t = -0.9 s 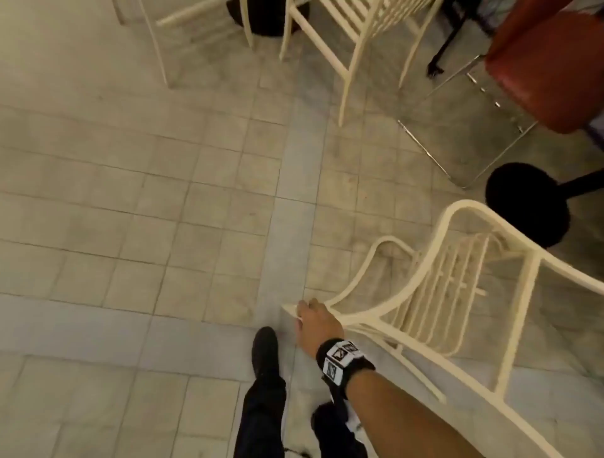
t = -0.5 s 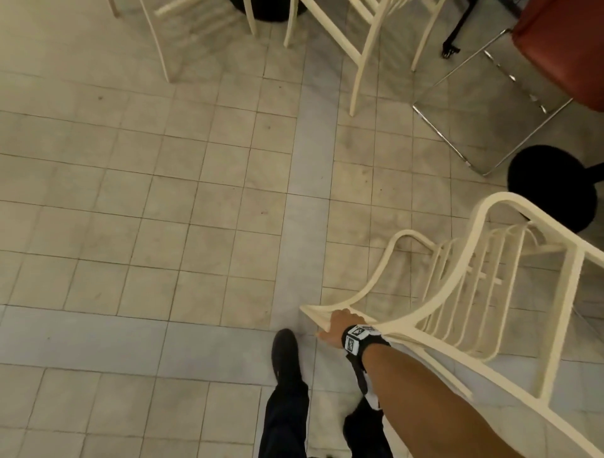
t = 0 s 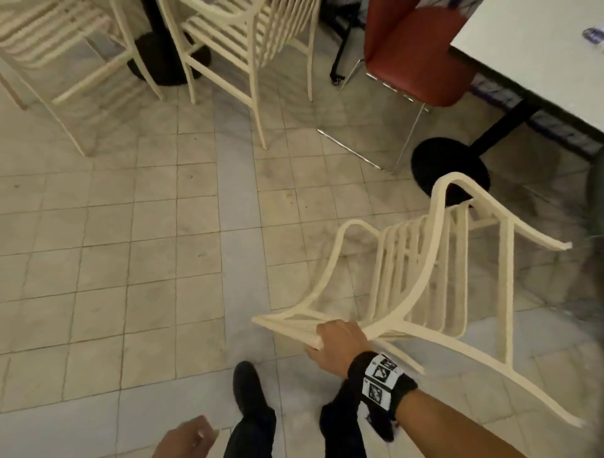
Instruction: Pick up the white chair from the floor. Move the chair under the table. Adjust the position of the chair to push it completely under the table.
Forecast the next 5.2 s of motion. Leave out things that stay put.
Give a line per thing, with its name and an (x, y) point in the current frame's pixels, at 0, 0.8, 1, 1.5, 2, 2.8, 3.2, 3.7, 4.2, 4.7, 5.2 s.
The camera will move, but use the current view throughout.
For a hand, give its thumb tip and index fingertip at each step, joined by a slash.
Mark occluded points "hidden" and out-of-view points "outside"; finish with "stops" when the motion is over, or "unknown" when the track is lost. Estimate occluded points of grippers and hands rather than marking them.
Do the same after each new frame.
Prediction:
white slatted armchair: hidden outside outside (576, 316) (557, 305) (567, 258) (557, 186) (557, 148) (557, 148) (555, 155) (553, 148)

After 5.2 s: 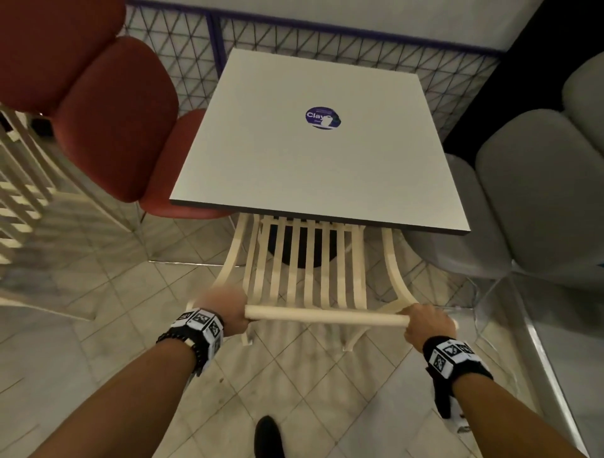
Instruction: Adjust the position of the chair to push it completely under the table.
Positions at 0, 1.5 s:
right hand: (407, 329)/(400, 316) (401, 341)/(401, 325)

